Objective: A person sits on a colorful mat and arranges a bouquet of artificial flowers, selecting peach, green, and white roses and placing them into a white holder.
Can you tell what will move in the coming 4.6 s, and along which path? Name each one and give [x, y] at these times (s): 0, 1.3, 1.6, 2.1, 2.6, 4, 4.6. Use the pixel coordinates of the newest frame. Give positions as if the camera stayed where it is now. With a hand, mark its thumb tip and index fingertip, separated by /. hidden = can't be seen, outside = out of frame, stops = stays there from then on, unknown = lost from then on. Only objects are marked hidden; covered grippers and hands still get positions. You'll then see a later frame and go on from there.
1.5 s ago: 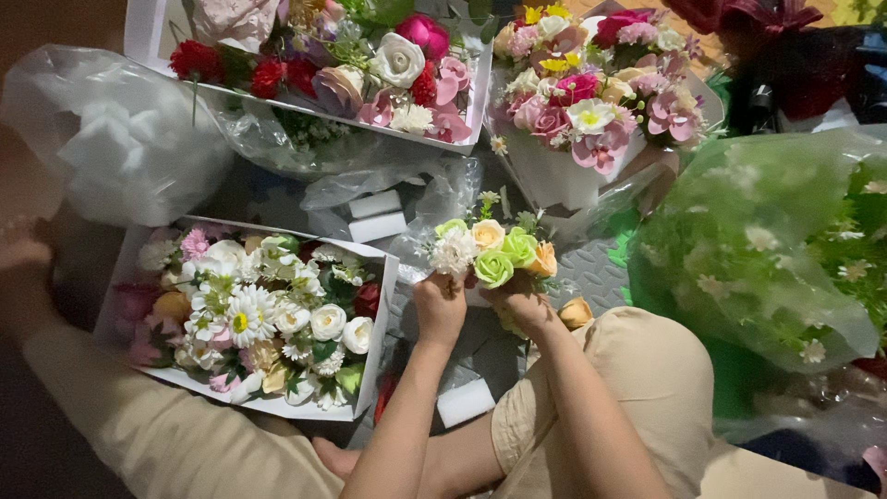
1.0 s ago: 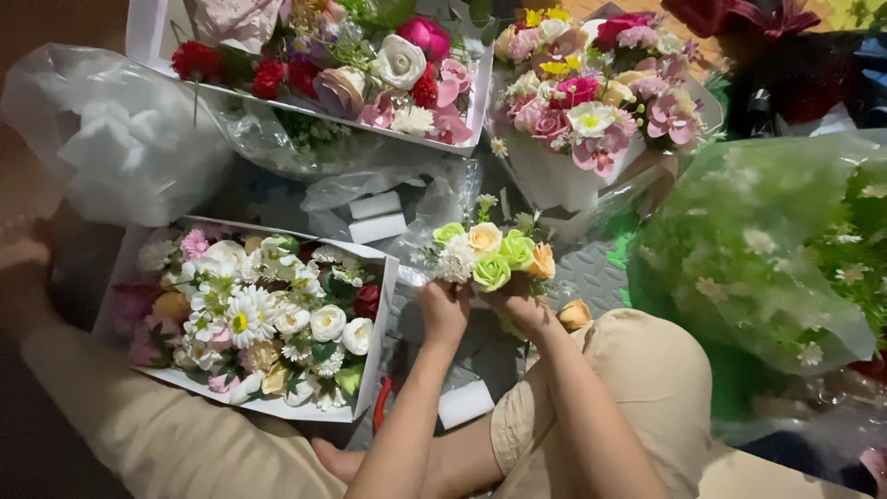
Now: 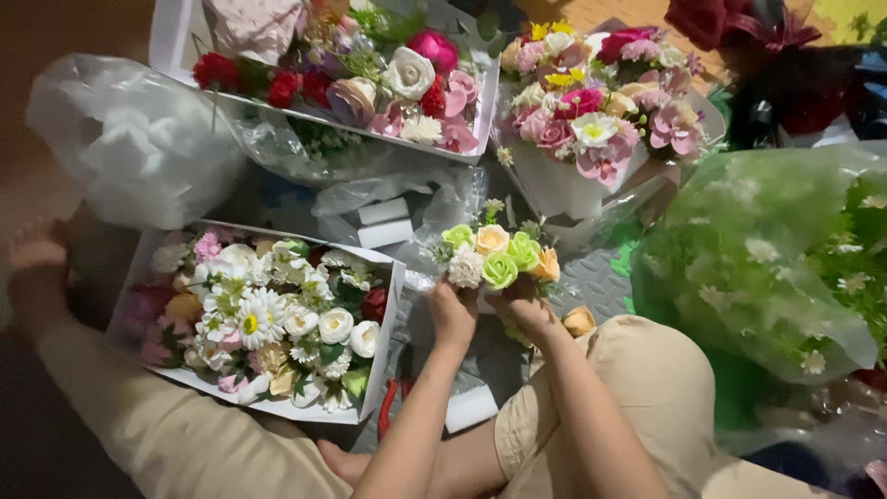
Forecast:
bouquet of green and peach roses in white foam holder: [491, 259] [491, 252] [494, 253] [498, 256] [495, 255] [355, 278] [397, 286]
open peach rose: [546, 263] [545, 261] [546, 263] [548, 265] [548, 264] [439, 254] [476, 268]
small peach rosebud: [578, 322] [578, 322] [578, 322] [578, 322] [578, 322] hidden [547, 305]
green sprig with small white buds: hidden hidden hidden hidden hidden [464, 281] [498, 298]
pale green hydrangea sprig: [516, 333] [516, 333] hidden hidden hidden [513, 314] [462, 307]
left hand: [473, 279]/[475, 284] [473, 303]/[469, 291] [499, 282]/[493, 283] [494, 286]/[493, 292] [492, 288]/[489, 292] [393, 338]/[348, 287] [436, 347]/[408, 296]
right hand: [477, 293]/[490, 285] [477, 288]/[500, 278] [477, 282]/[494, 276] [484, 289]/[499, 280] [481, 293]/[500, 290] [555, 322]/[557, 296] [541, 334]/[539, 297]

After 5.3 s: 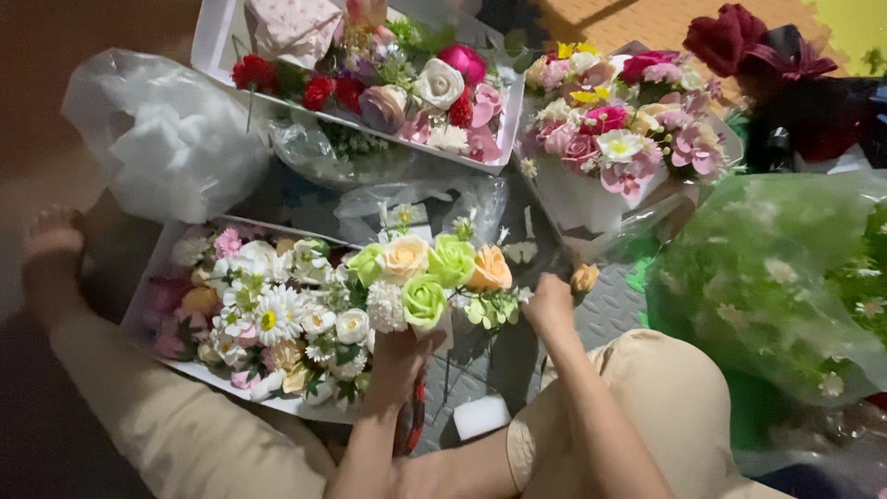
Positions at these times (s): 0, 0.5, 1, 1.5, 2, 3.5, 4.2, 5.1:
bouquet of green and peach roses in white foam holder: [412, 283] [415, 278] [423, 285] [427, 290] [432, 296] [407, 300] [439, 303] [464, 298]
open peach rose: [489, 269] [486, 261] [494, 265] hidden hidden [483, 277] [517, 285] [547, 287]
large white rose: hidden [557, 295] [530, 293] [512, 281] [508, 284] [643, 273] hidden hidden
green sprig with small white buds: [504, 295] [502, 284] hidden hidden hidden hidden [508, 304] [557, 278]
left hand: [458, 346]/[425, 297] [461, 334]/[442, 303] [458, 341]/[431, 303] [469, 340]/[440, 296] [460, 348]/[440, 317] [443, 343]/[437, 332] [479, 354]/[446, 315] [492, 349]/[490, 331]
right hand: [528, 312]/[537, 301] [497, 305]/[483, 307] [476, 303]/[479, 319] [482, 305]/[483, 314] [486, 313]/[484, 320] [591, 296]/[589, 295] [477, 316]/[480, 318] [540, 340]/[538, 331]

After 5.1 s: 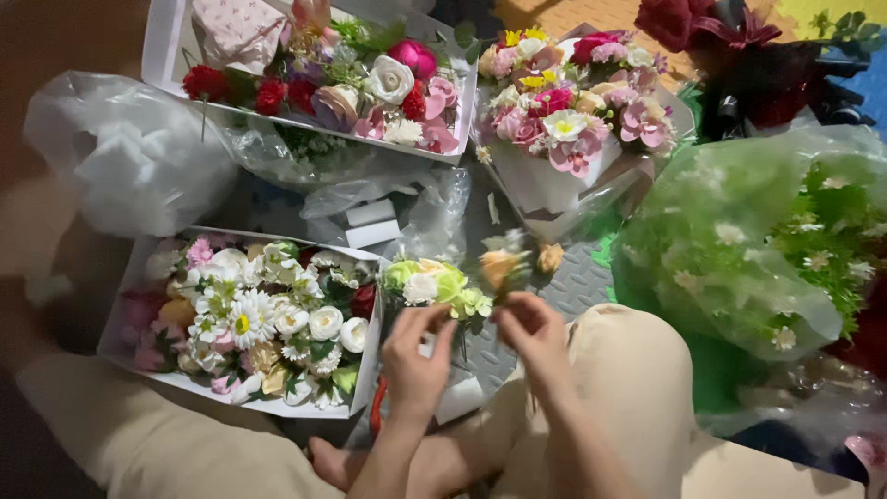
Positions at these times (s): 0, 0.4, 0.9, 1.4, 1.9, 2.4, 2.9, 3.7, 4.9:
open peach rose: [500, 266] [457, 294] [378, 278] [433, 295] [500, 367] stops
large white rose: hidden hidden hidden hidden hidden [424, 307] [460, 338] [483, 257] [486, 358]
green sprig with small white buds: [514, 258] [457, 318] [451, 314] [526, 270] [610, 221] [512, 262] [494, 285] [477, 303] [500, 288]
left hand: [454, 331]/[450, 313] [463, 339]/[462, 327] [410, 301]/[398, 294] [444, 335]/[436, 332] [504, 292]/[503, 292] [473, 316]/[499, 322] [468, 365]/[458, 366] [480, 327]/[471, 313] [473, 361]/[466, 349]
right hand: [502, 319]/[499, 310] [459, 344]/[465, 339] [454, 351]/[458, 354] [516, 319]/[519, 305] [585, 275]/[591, 277] [516, 324]/[519, 317] [497, 348]/[504, 352] [485, 329]/[480, 321] [473, 356]/[482, 362]

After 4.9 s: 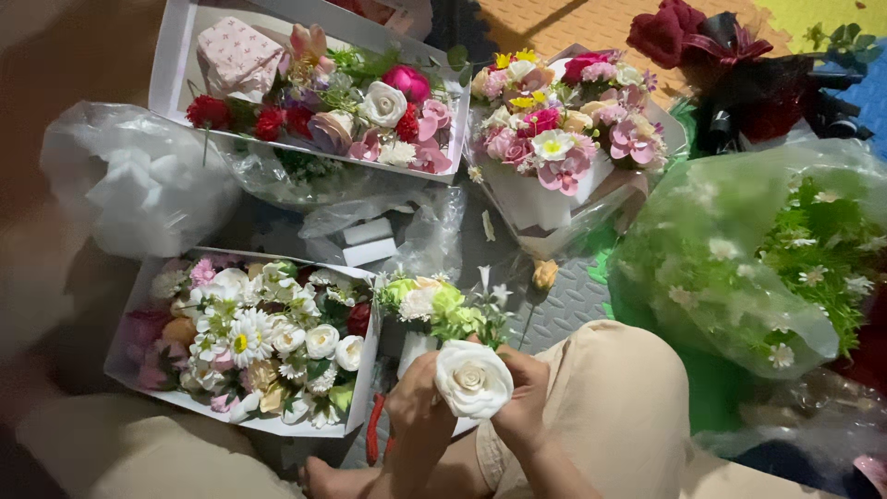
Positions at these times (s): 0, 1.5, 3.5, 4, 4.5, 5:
bouquet of green and peach roses in white foam holder: [424, 302] [424, 302] [381, 370] [400, 395] [395, 344] [398, 334]
large white rose: [474, 378] [466, 336] [593, 370] [586, 378] [524, 316] [493, 265]
green sprig with small white buds: [488, 308] [515, 353] [569, 287] [554, 292] [500, 245] [475, 222]
left hand: [460, 382]/[454, 369] [454, 381]/[455, 382] [355, 343]/[438, 356] [363, 385]/[421, 406] [421, 402]/[398, 366] [445, 400]/[396, 353]
right hand: [461, 377]/[472, 382] [486, 371]/[482, 355] [513, 367]/[504, 373] [511, 387]/[503, 367] [488, 347]/[489, 321] [476, 330]/[473, 313]

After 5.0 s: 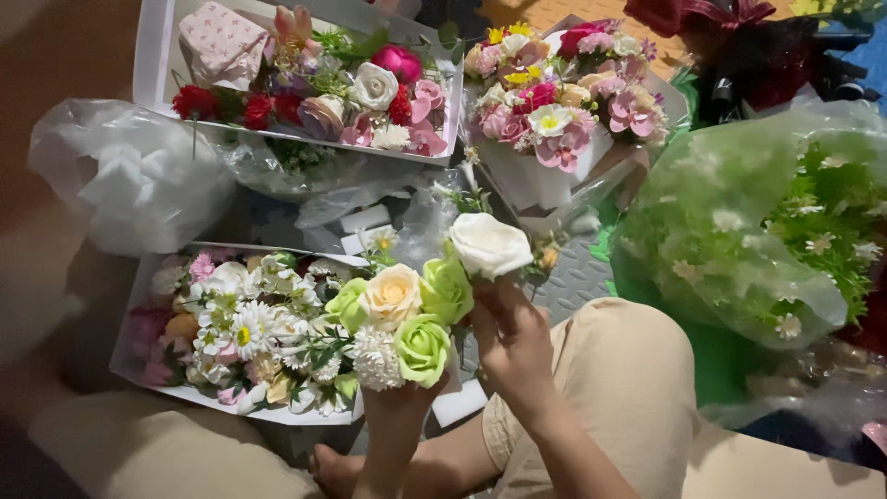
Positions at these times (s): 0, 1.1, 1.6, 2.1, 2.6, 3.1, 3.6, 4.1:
bouquet of green and peach roses in white foam holder: [398, 320] [404, 325] [401, 317] [408, 312] [409, 308] [387, 379] [404, 372] [385, 328]
large white rose: [489, 245] [519, 281] [503, 280] [502, 292] [497, 298] [483, 373] [492, 357] [466, 300]
green sprig with small white buds: [468, 201] [503, 222] [481, 228] [485, 242] [489, 248] [479, 303] [485, 287] hidden
left hand: [447, 384]/[397, 339] [442, 387]/[395, 340] [449, 376]/[392, 329] [451, 368]/[416, 327] [448, 373]/[407, 332] [337, 379]/[388, 393] [364, 370]/[381, 363] [412, 391]/[370, 345]
right hand: [474, 312]/[471, 295] [473, 326]/[474, 305] [467, 330]/[462, 333] [465, 330]/[465, 321] [455, 333]/[450, 322] [486, 312]/[487, 292] [473, 308]/[482, 320] [485, 282]/[461, 252]

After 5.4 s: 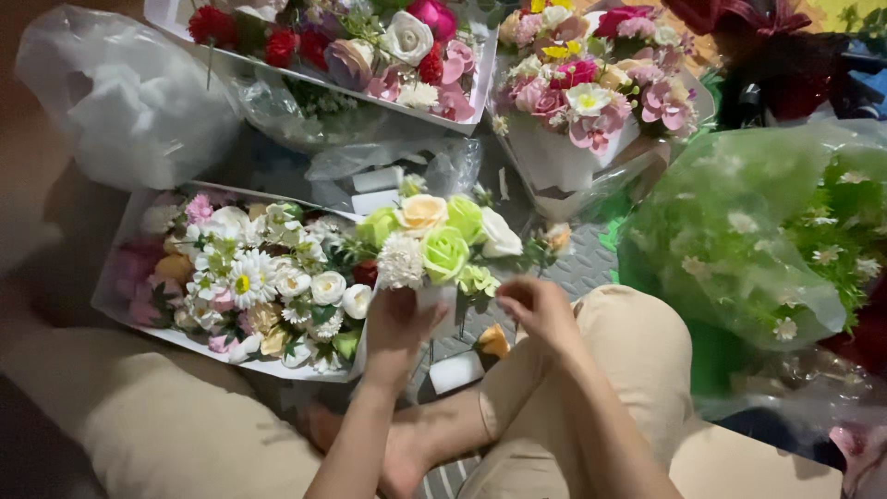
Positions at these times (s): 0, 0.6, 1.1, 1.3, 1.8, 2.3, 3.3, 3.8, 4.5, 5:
bouquet of green and peach roses in white foam holder: [427, 238] [392, 238] [369, 235] [368, 233] [372, 246] [382, 258] [391, 264] [390, 261] [391, 263] [401, 263]
open peach rose: [492, 341] [492, 341] [492, 341] [492, 341] [526, 279] [486, 278] [472, 273] [466, 270] [460, 277] [467, 276]
large white rose: [499, 234] [458, 227] [434, 220] [433, 218] [450, 220] [466, 226] [470, 231] [470, 232] [473, 235] [479, 237]
green sprig with small white buds: [535, 249] [498, 238] [474, 229] [473, 226] [499, 228] [519, 237] [518, 242] stops
left hand: [457, 314]/[422, 276] [421, 308]/[387, 277] [405, 298]/[379, 277] [410, 299]/[384, 282] [416, 300]/[387, 277] [418, 313]/[382, 278] [424, 320]/[396, 275] [431, 315]/[397, 271] [429, 320]/[384, 272] [440, 320]/[406, 277]
right hand: [496, 309]/[496, 297] [482, 340]/[473, 333] [501, 332]/[503, 331] [497, 350]/[504, 341] [450, 296]/[452, 292] [437, 287]/[448, 285] [440, 298]/[449, 289] [443, 296]/[453, 290] [445, 301]/[456, 302] [444, 299]/[460, 276]

